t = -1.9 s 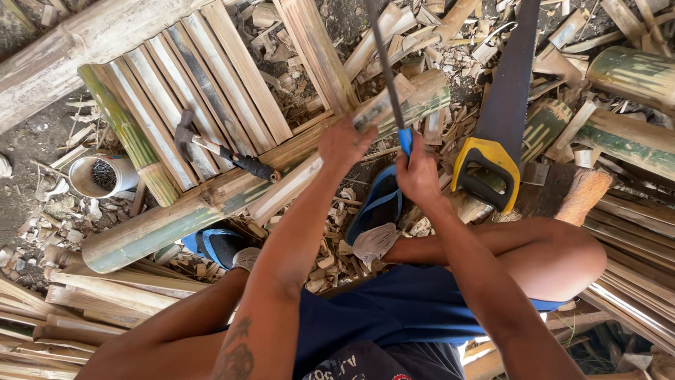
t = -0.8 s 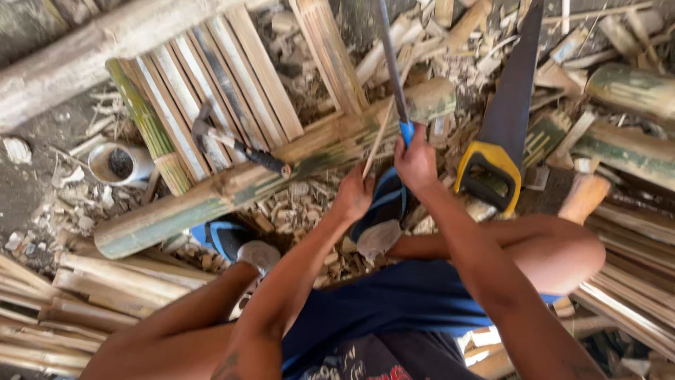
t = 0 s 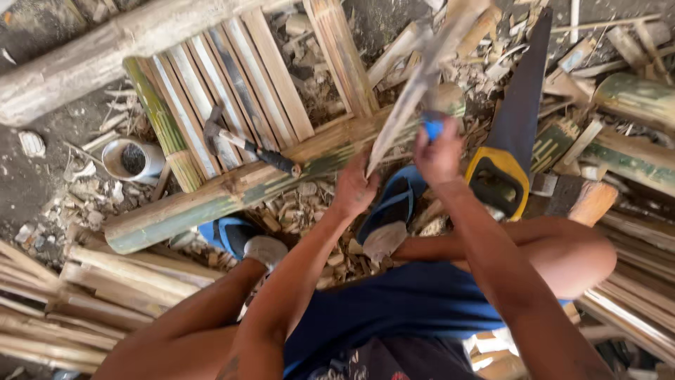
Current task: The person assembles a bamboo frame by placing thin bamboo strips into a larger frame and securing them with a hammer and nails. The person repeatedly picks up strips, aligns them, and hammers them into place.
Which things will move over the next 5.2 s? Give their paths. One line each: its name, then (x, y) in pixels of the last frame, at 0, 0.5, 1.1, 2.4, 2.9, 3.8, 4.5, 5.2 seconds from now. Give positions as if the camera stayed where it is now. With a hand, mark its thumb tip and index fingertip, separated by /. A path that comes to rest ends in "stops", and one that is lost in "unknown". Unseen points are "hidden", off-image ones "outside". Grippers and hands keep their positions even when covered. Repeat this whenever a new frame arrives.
blue-handled machete: (431, 90) (398, 106) (405, 80) (415, 79) stops
claw hammer: (245, 145) (245, 145) (245, 145) (245, 145) (245, 145) (216, 149) (212, 150) (323, 127)
bamboo strip with grey-white streak: (399, 114) (388, 138) (395, 112) (292, 74) (294, 78) (297, 64) stops
left hand: (377, 169)/(373, 145) (376, 185)/(373, 168) (365, 170)/(364, 158) (292, 96)/(278, 61) (291, 97)/(278, 61) (122, 155)/(118, 145) (114, 158)/(120, 166) (255, 114)/(253, 108)
right hand: (417, 127)/(430, 117) (406, 144)/(419, 134) (408, 140)/(421, 135) (309, 113)/(314, 112) (307, 112)/(314, 110) (219, 167)/(219, 156) (218, 171)/(218, 159) (325, 147)/(326, 137)

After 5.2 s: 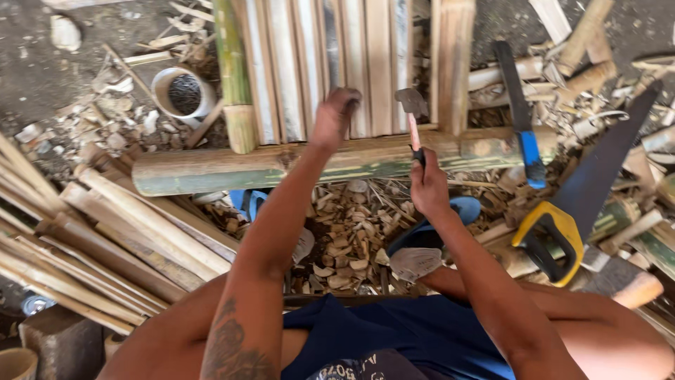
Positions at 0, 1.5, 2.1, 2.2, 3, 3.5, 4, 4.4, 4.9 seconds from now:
claw hammer: (416, 139) (445, 172) (427, 146) (382, 122) (274, 123) (276, 121) (280, 118) (287, 113) (424, 59)
left hand: (355, 102)/(358, 96) (396, 126)/(411, 100) (376, 121)/(391, 95) (338, 109)/(340, 95) (194, 109)/(189, 107) (184, 108)/(183, 103) (191, 119)/(189, 120) (187, 94)/(185, 92) outside
right hand: (416, 163)/(418, 152) (440, 186)/(441, 176) (420, 161)/(429, 159) (381, 144)/(386, 145) (278, 140)/(287, 147) (282, 139)/(286, 146) (280, 138)/(288, 142) (287, 136)/(293, 141) (423, 82)/(420, 88)

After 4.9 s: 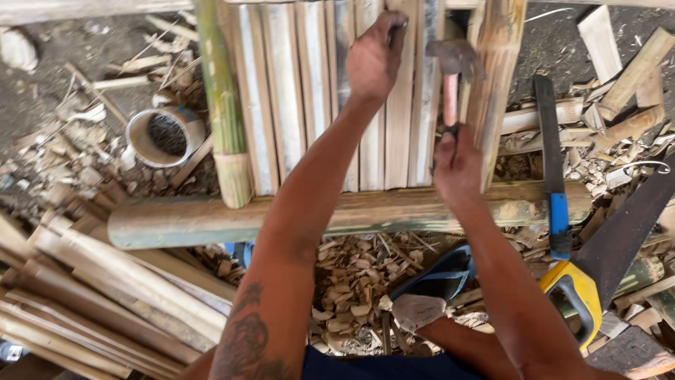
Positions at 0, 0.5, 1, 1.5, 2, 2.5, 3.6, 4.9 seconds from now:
claw hammer: (450, 106) (455, 57) (433, 65) (474, 54) (455, 50) (455, 18) (339, 173) (339, 173)
left hand: (401, 28)/(400, 18) (422, 12)/(419, 0) (440, 130)/(427, 76) (439, 129)/(424, 76) (437, 133)/(419, 76) (420, 115)/(407, 72) outside/(155, 379) (459, 142)/(480, 144)
right hand: (448, 134)/(442, 137) (456, 85)/(460, 86) (449, 97)/(463, 88) (471, 92)/(472, 86) (452, 76)/(465, 58) (452, 50)/(453, 54) (205, 378)/(200, 364) (476, 218)/(491, 198)

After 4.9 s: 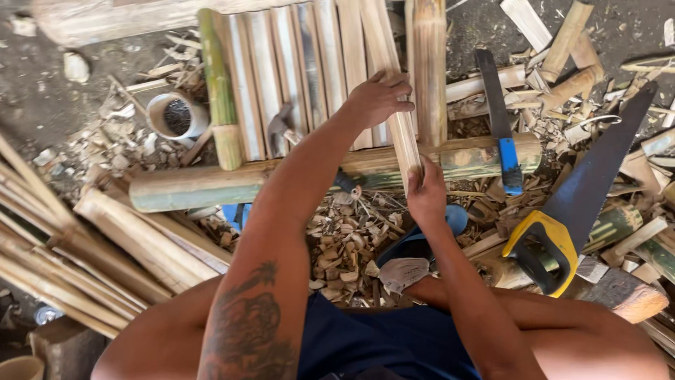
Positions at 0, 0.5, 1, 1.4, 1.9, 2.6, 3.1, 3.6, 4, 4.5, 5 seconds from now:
blue-handled machete: (499, 119) (499, 119) (499, 119) (499, 119) (499, 119) (503, 141) (450, 149) (465, 136) (487, 131) (463, 161) (488, 126)
plain tan bamboo strip: (392, 90) (407, 105) (405, 100) (408, 100) (408, 98) (401, 189) (406, 193) (457, 174) (468, 166) (445, 210) (477, 164)
left hand: (392, 110)/(411, 110) (389, 105)/(420, 108) (392, 145)/(420, 127) (395, 148)/(420, 128) (396, 149)/(423, 125) (459, 185)/(431, 149) (462, 194)/(442, 160) (406, 229)/(406, 203) (425, 224)/(427, 205) (431, 227)/(426, 209) (428, 218)/(432, 196)
right hand: (411, 172)/(422, 153) (414, 165)/(422, 155) (412, 161)/(421, 158) (413, 162)/(422, 153) (417, 162)/(422, 153) (490, 210)/(508, 195) (464, 220)/(478, 213) (469, 205)/(482, 199) (481, 198)/(498, 189) (474, 204)/(490, 197) (483, 192)/(497, 188)

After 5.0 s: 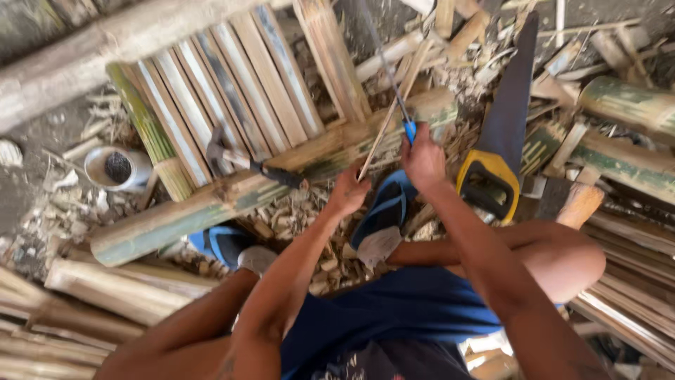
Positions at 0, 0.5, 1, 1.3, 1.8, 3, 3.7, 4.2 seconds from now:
blue-handled machete: (395, 87) (393, 87) (403, 102) stops
claw hammer: (251, 165) (251, 165) (251, 165) (251, 165) (251, 165) (251, 165) (237, 170) (234, 162)
plain tan bamboo strip: (388, 118) (288, 109) (303, 73) (306, 74) (309, 76) (308, 72) stops
left hand: (368, 180)/(365, 161) (289, 126)/(305, 99) (302, 91)/(307, 60) (312, 97)/(305, 58) (312, 93)/(306, 57) (313, 95)/(309, 61) (163, 139)/(151, 126) (119, 172)/(119, 174)
right hand: (403, 141)/(414, 133) (384, 107)/(388, 93) (326, 121)/(330, 111) (329, 121)/(329, 112) (328, 119)/(329, 111) (330, 120)/(330, 110) (235, 178)/(236, 167) (218, 178)/(229, 177)

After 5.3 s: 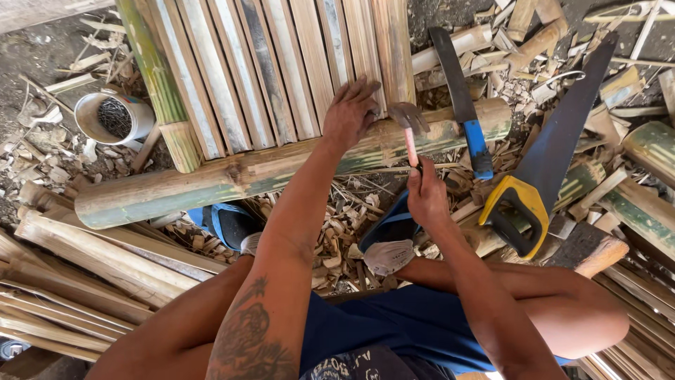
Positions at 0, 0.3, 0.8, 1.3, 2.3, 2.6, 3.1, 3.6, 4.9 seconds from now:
claw hammer: (411, 150) (400, 150) (403, 156) (404, 140) (258, 136) (245, 145) (257, 129) (353, 44) (400, 10)
left hand: (371, 121)/(372, 116) (371, 119)/(372, 116) (363, 115)/(373, 103) (357, 118)/(376, 98) (128, 129)/(126, 122) (117, 133)/(118, 132) (110, 119)/(92, 104) outside (372, 40)/outside
right hand: (412, 175)/(416, 163) (401, 167)/(405, 164) (400, 175)/(407, 173) (403, 166)/(410, 154) (258, 156)/(267, 160) (241, 161)/(251, 168) (254, 152)/(256, 157) (360, 64)/(366, 48) (394, 19)/(397, 15)

